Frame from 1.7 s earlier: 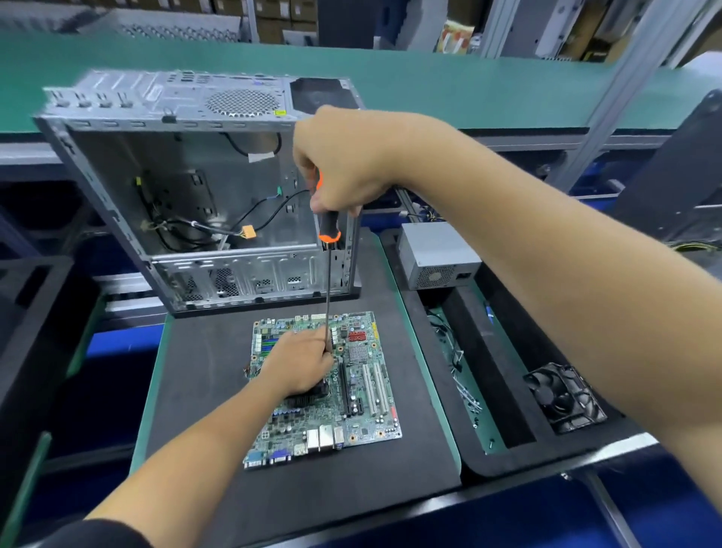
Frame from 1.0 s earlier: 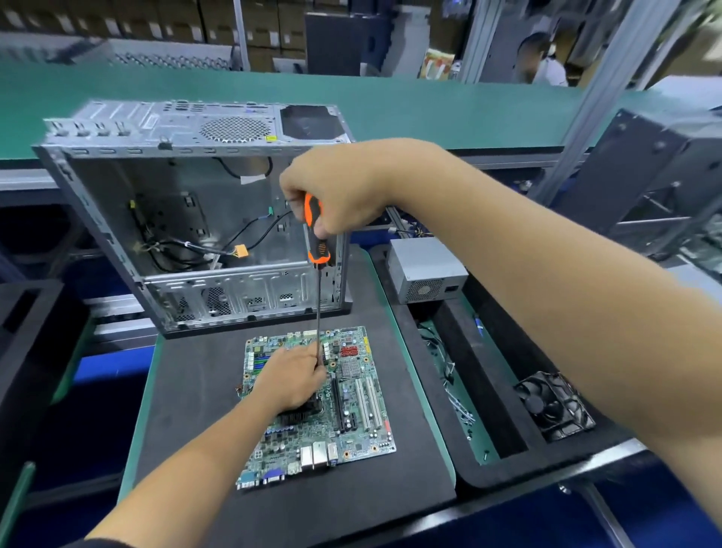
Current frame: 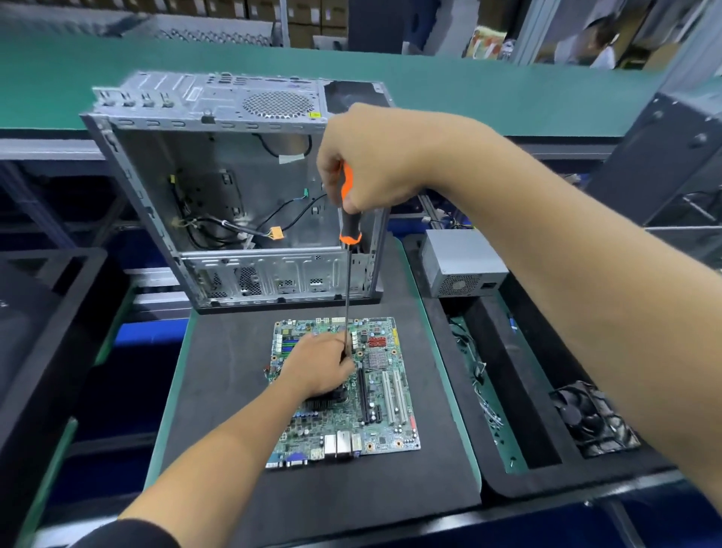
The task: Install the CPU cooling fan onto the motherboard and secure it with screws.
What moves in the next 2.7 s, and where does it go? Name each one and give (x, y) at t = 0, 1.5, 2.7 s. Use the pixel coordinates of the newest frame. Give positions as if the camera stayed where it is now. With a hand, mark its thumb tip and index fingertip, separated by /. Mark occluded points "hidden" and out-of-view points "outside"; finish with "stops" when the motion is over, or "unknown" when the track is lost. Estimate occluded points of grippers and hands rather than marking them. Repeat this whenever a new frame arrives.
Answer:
orange and black screwdriver: (350, 249) (366, 258) (247, 288)
left hand: (348, 354)/(342, 363) (348, 357)/(345, 356) (280, 400)/(282, 393)
right hand: (360, 194)/(344, 208) (351, 213)/(373, 208) (217, 223)/(232, 217)

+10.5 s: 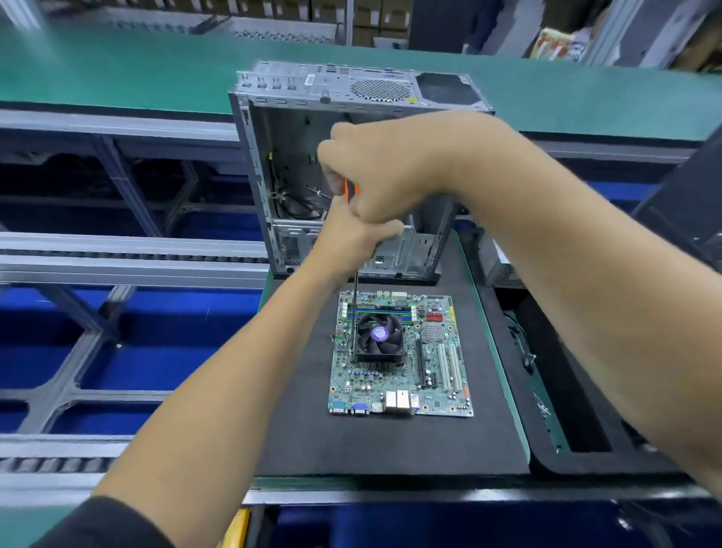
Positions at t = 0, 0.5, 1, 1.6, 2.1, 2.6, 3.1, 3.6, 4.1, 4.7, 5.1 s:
orange and black screwdriver: hidden (376, 246) (372, 244) (395, 211) (466, 232) (497, 287) (478, 313) (467, 316) stops

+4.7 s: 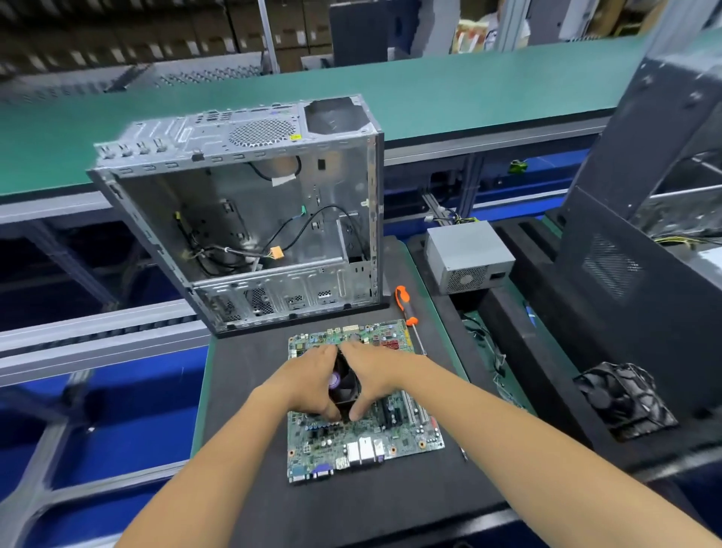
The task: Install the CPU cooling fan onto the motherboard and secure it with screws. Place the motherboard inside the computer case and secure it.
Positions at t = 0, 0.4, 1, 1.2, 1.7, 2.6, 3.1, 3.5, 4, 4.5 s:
green motherboard with CPU fan: (360, 398) (349, 398) (464, 369) (494, 362) (522, 357) (502, 339) stops
open metal computer case: (257, 220) (257, 220) (257, 220) (257, 220) (257, 220) (257, 220) (257, 220) (283, 220) (282, 222) (243, 288)
left hand: (338, 418)/(335, 368) (329, 418)/(326, 367) (456, 380)/(452, 328) (494, 370)/(484, 323) (524, 363)/(508, 322) (436, 310)/(426, 295) (263, 292)/(260, 278) (264, 287)/(256, 273) (268, 262)/(272, 278) (218, 297)/(216, 295)
right hand: (352, 418)/(344, 360) (341, 410)/(328, 359) (465, 373)/(435, 323) (506, 365)/(474, 317) (536, 362)/(507, 317) (439, 281)/(427, 273) (280, 279)/(282, 259) (273, 277)/(286, 262) (286, 269)/(286, 265) (230, 280)/(254, 293)

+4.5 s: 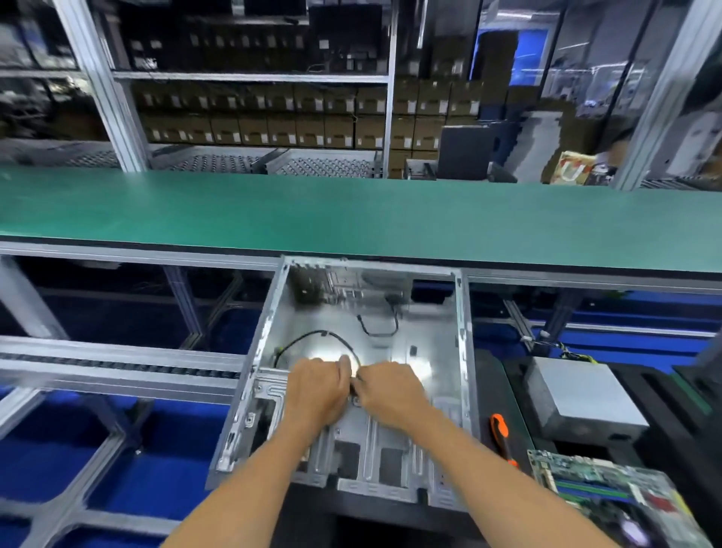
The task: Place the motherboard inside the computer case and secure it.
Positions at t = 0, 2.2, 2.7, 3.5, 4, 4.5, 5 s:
open metal computer case: (355, 382) (365, 468) (376, 459) (395, 448) stops
left hand: (331, 384)/(330, 382) (330, 412)/(347, 388) (330, 387)/(372, 379) (353, 452)/(359, 460) (348, 456)/(348, 454) (403, 509)/(401, 499) (350, 450)/(355, 429)

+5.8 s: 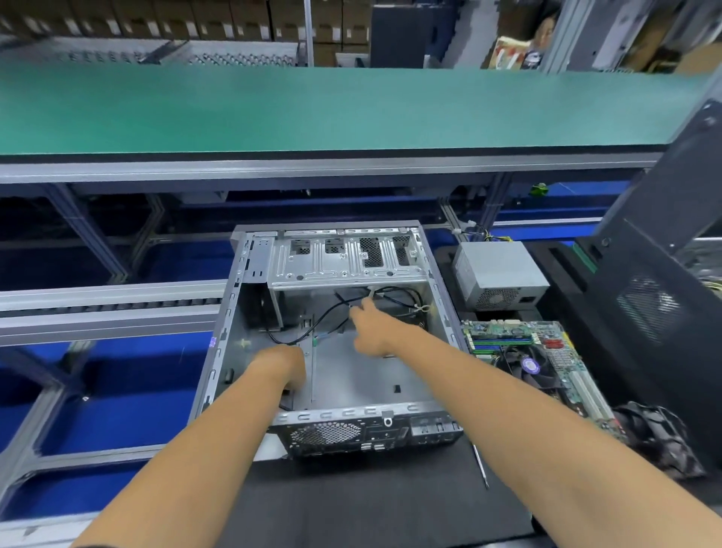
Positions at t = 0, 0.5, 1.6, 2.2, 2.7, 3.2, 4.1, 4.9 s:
green motherboard with CPU fan: (539, 375) (539, 375) (533, 384) (587, 352) (510, 324) (364, 352) (363, 354) (358, 369)
left hand: (277, 373)/(284, 372) (313, 366)/(308, 371) (532, 393)/(521, 348) (579, 342)/(573, 298) (488, 305)/(486, 244) (322, 328)/(343, 281) (331, 336)/(337, 288) (318, 367)/(324, 308)
right hand: (364, 333)/(357, 316) (364, 343)/(354, 351) (543, 401)/(527, 350) (596, 348)/(577, 301) (503, 314)/(490, 273) (331, 336)/(347, 299) (341, 341)/(342, 309) (332, 367)/(337, 326)

